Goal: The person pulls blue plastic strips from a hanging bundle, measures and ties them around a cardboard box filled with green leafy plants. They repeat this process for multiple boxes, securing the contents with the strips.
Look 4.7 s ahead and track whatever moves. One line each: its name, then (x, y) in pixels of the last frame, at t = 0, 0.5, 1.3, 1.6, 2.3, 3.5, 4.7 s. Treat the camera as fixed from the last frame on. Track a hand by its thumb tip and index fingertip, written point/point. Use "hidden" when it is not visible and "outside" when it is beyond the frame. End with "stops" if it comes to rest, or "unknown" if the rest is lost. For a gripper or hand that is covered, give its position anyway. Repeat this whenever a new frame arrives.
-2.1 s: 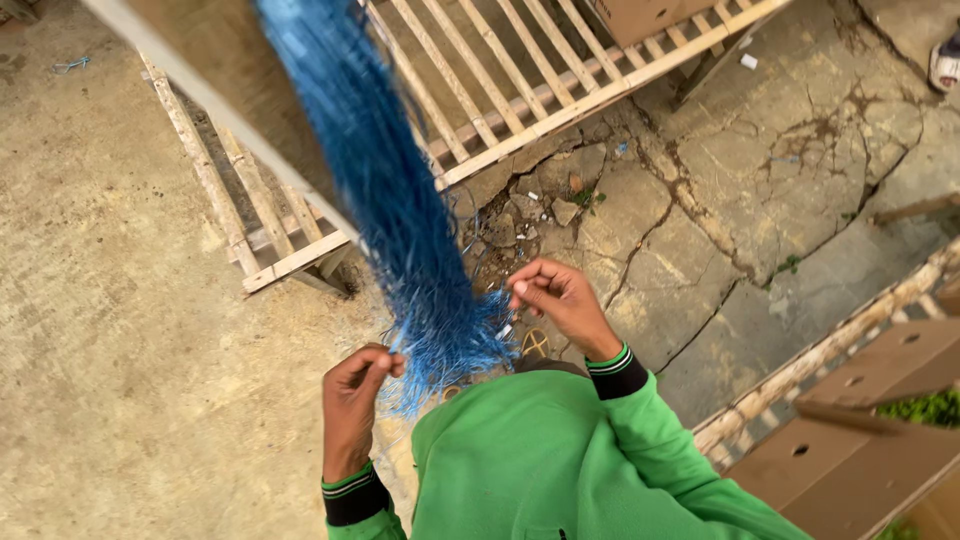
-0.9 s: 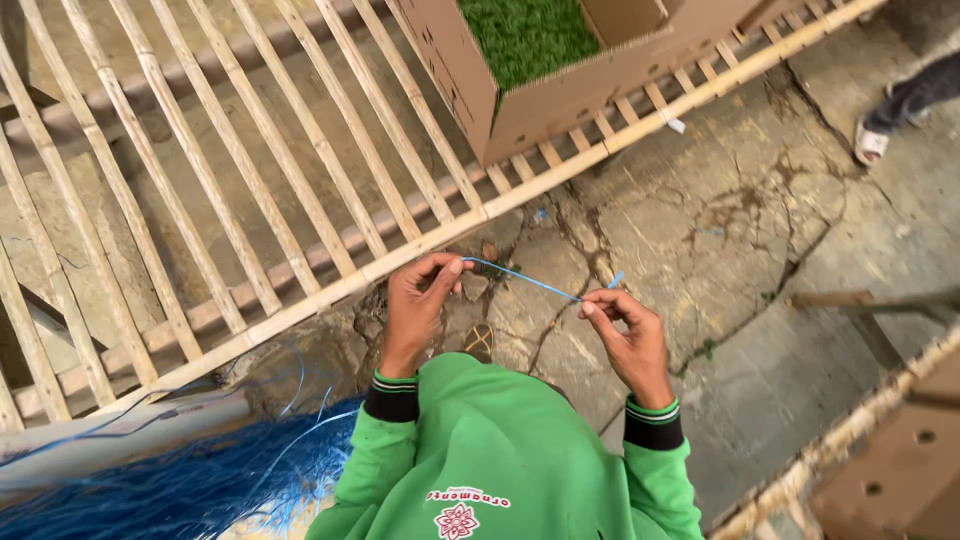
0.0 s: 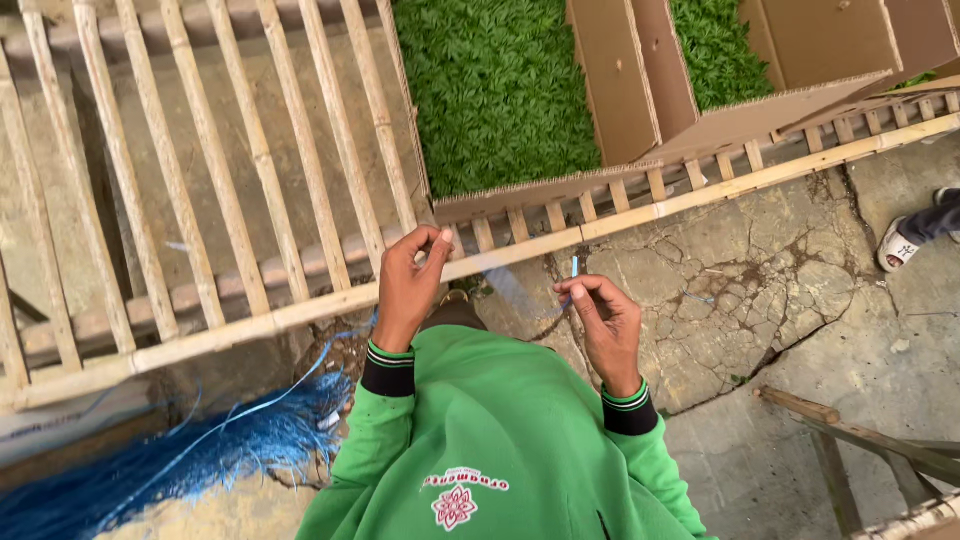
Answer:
blue plastic strip: (507, 285) (509, 292) (510, 268) (506, 264) (498, 191) (487, 210) (422, 155)
left hand: (447, 231)/(446, 243) (460, 207)/(447, 208) (500, 201)/(516, 194) (505, 193)/(505, 195) (473, 165)/(477, 156) (444, 120)/(440, 120) (422, 147)/(395, 116)
right hand: (573, 286)/(566, 281) (531, 239)/(531, 233) (524, 225)/(521, 222) (521, 226)/(518, 223) (507, 215)/(512, 205) (482, 170)/(487, 159) (436, 143)/(440, 134)

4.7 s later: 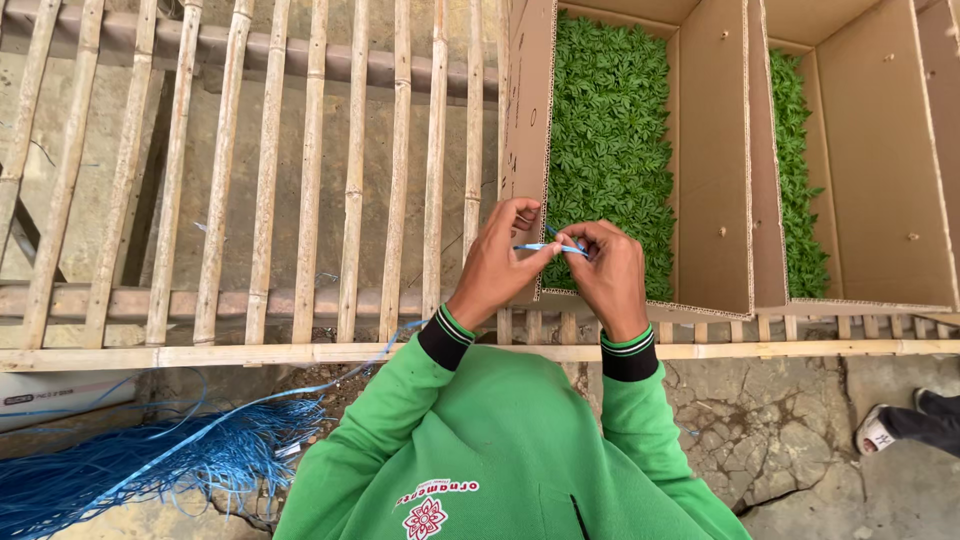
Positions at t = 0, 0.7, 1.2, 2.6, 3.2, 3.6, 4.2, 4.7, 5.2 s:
blue plastic strip: (546, 247) (548, 243) (551, 236) (546, 226) (544, 225) (543, 226) (539, 224) (553, 226) (558, 223)
left hand: (552, 243)/(533, 208) (537, 269)/(534, 200) (543, 267)/(538, 199) (551, 271)/(544, 201) (545, 272)/(541, 202) (550, 271)/(545, 201) (515, 242)/(530, 215) (535, 224)/(537, 216) (541, 225)/(537, 226)
right hand: (561, 240)/(565, 233) (566, 233)/(569, 234) (577, 232)/(580, 229) (565, 228)/(567, 223) (558, 227)/(560, 219) (561, 226)/(560, 214) (550, 231)/(550, 217) (559, 237)/(563, 226) (562, 235)/(566, 226)

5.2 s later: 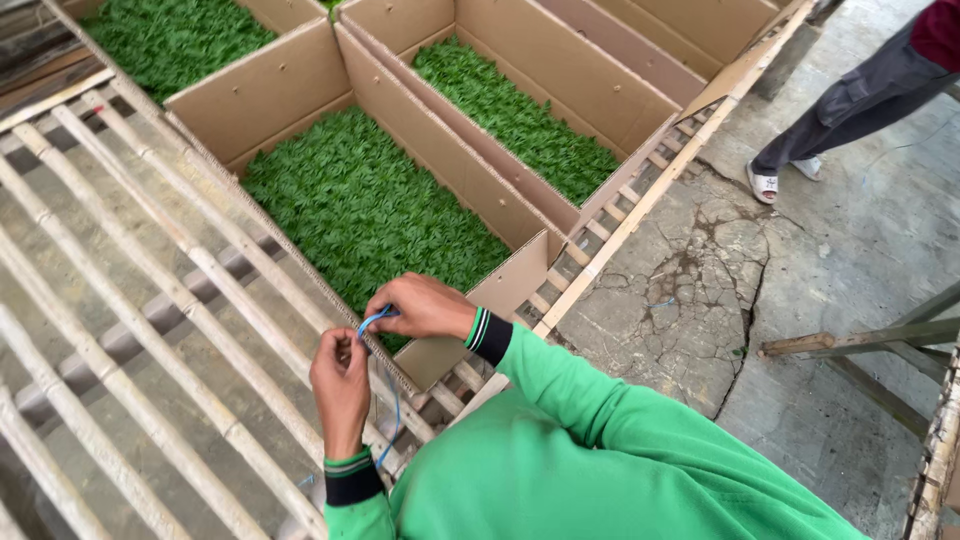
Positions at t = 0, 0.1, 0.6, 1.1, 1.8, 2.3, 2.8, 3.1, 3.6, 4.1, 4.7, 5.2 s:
blue plastic strip: (367, 322) (363, 323) (368, 334) (361, 342) (379, 323) (381, 358) (417, 356) (426, 357) (403, 355) (370, 355) (336, 363) (323, 376)
left hand: (359, 334)/(359, 336) (354, 337)/(355, 338) (314, 348)/(326, 358) (298, 348)/(312, 355) (405, 352)/(406, 361) (355, 351)/(348, 350) (391, 360)/(387, 343) (373, 350)/(371, 333) (318, 338)/(318, 330) (314, 342)/(328, 332) (346, 333)/(353, 334) (371, 346)/(368, 339)
right hand: (374, 329)/(373, 319) (373, 329)/(369, 317) (407, 318)/(395, 311) (426, 325)/(423, 319) (404, 344)/(388, 335) (411, 360)/(419, 354) (417, 338)/(416, 336) (422, 331)/(416, 324) (429, 328)/(415, 322) (363, 333)/(351, 331) (315, 337)/(306, 338) (305, 344)/(288, 349)

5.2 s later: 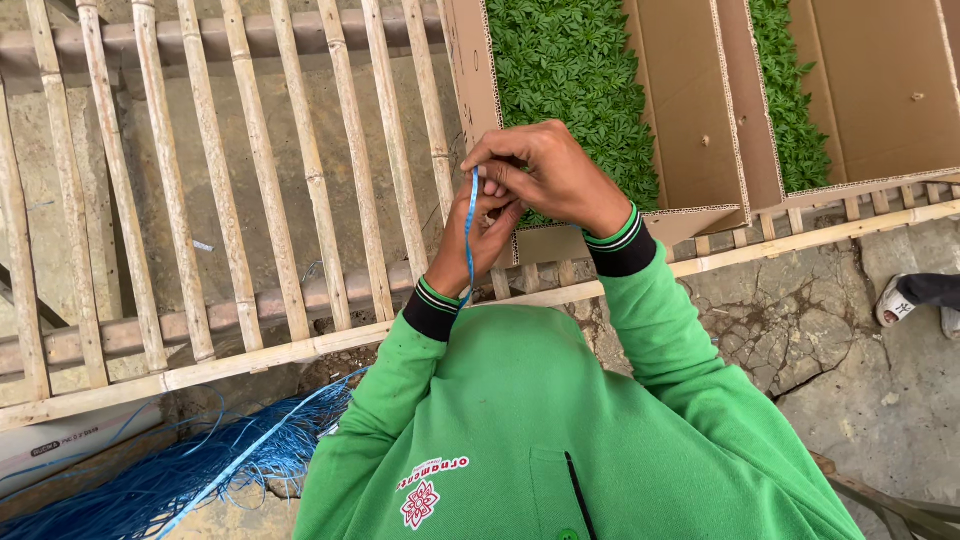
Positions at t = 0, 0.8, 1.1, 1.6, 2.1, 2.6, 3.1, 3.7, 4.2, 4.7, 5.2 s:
blue plastic strip: (473, 207) (487, 195) (504, 204) (576, 192) (583, 236) (583, 235) (583, 251) (598, 270) (610, 254) (612, 258) (609, 265)
left hand: (525, 208)/(523, 199) (532, 201)/(533, 192) (538, 205)/(540, 190) (560, 249)/(572, 227) (571, 248)/(559, 235) (581, 269)/(600, 254) (585, 277)/(597, 272) (596, 274)/(608, 266) (612, 278)/(625, 264) (621, 268)/(636, 258) (623, 264)/(637, 255)
right hand: (486, 167)/(469, 161) (544, 199)/(547, 183) (553, 206)/(565, 198) (624, 200)/(634, 199) (628, 258)/(634, 259) (613, 273)/(616, 270) (628, 281)/(623, 279) (632, 286)/(626, 285) (648, 271)/(645, 272) (621, 284)/(616, 292) (616, 277)/(610, 282)

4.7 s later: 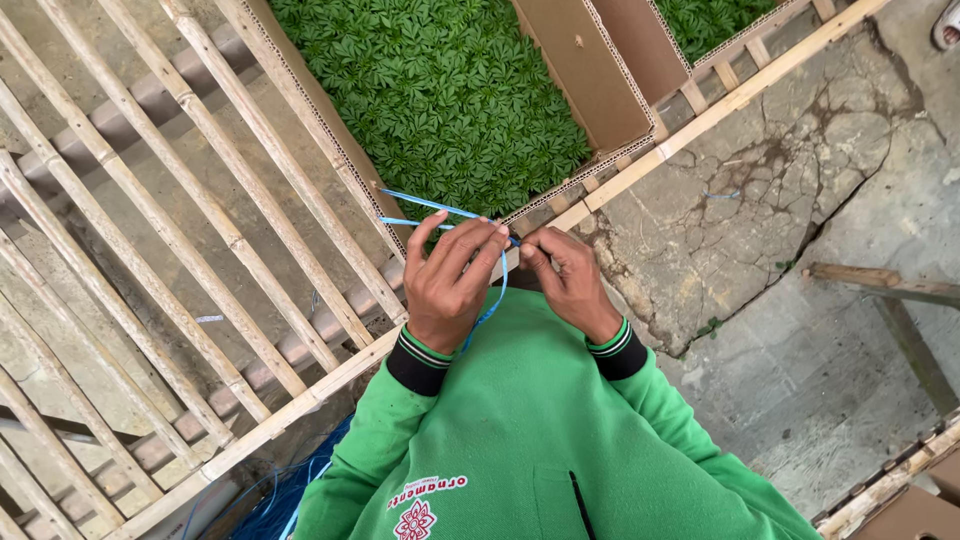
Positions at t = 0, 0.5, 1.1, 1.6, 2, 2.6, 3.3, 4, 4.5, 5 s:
blue plastic strip: (495, 233) (494, 241) (489, 249) (495, 253) (498, 256) (490, 259) (449, 250) (459, 227) (478, 244) (590, 288)
left hand: (495, 245)/(502, 231) (493, 242)/(497, 230) (485, 232)/(487, 223) (480, 239)/(479, 235) (475, 250)/(475, 252) (471, 249)/(469, 252) (448, 282)/(428, 264) (339, 274)/(342, 260) (501, 318)/(499, 297) (512, 288)/(507, 279)
right hand: (526, 247)/(527, 255) (520, 242)/(519, 247) (515, 252)/(514, 264) (513, 260)/(512, 269) (515, 265)/(513, 276) (516, 260)/(516, 272) (475, 290)/(462, 266) (524, 268)/(523, 265) (551, 301)/(552, 306) (715, 313)/(694, 310)

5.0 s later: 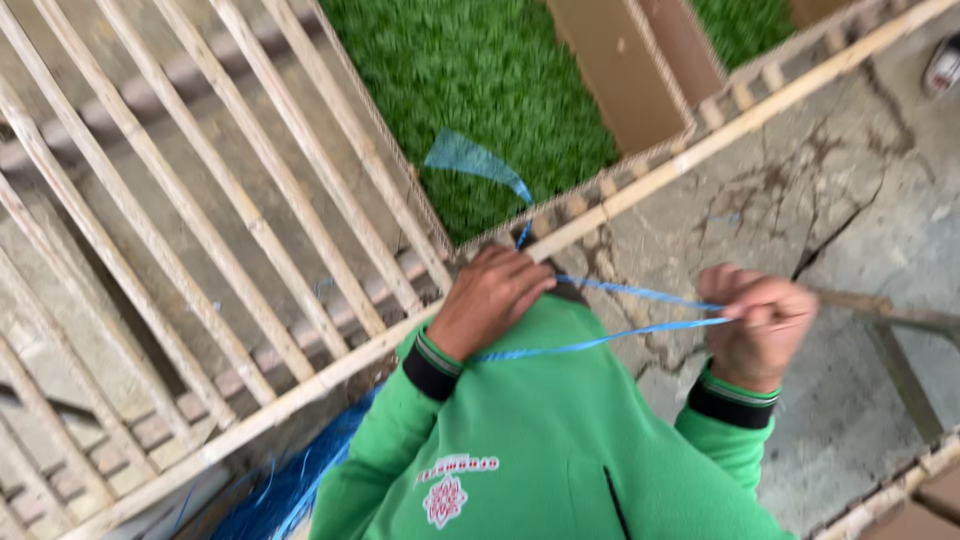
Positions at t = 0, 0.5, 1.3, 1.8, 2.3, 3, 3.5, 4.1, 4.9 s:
blue plastic strip: (630, 293) (584, 306) (551, 250) (574, 268) (566, 250) (558, 250) (553, 247) (543, 213) (547, 213)
left hand: (549, 288)/(544, 278) (560, 329)/(560, 319) (510, 311)/(508, 302) (541, 284)/(544, 272) (540, 283)/(538, 224) (530, 279)/(529, 229) (532, 281)/(531, 227) (531, 278)/(529, 229) (521, 268)/(518, 227)
right hand: (760, 322)/(734, 320) (627, 273)/(617, 252) (626, 240)/(626, 212) (620, 222)/(620, 212) (604, 189)/(603, 192) (599, 181)/(603, 182) (592, 176)/(596, 178) (587, 185)/(591, 181) (569, 168)/(574, 163)

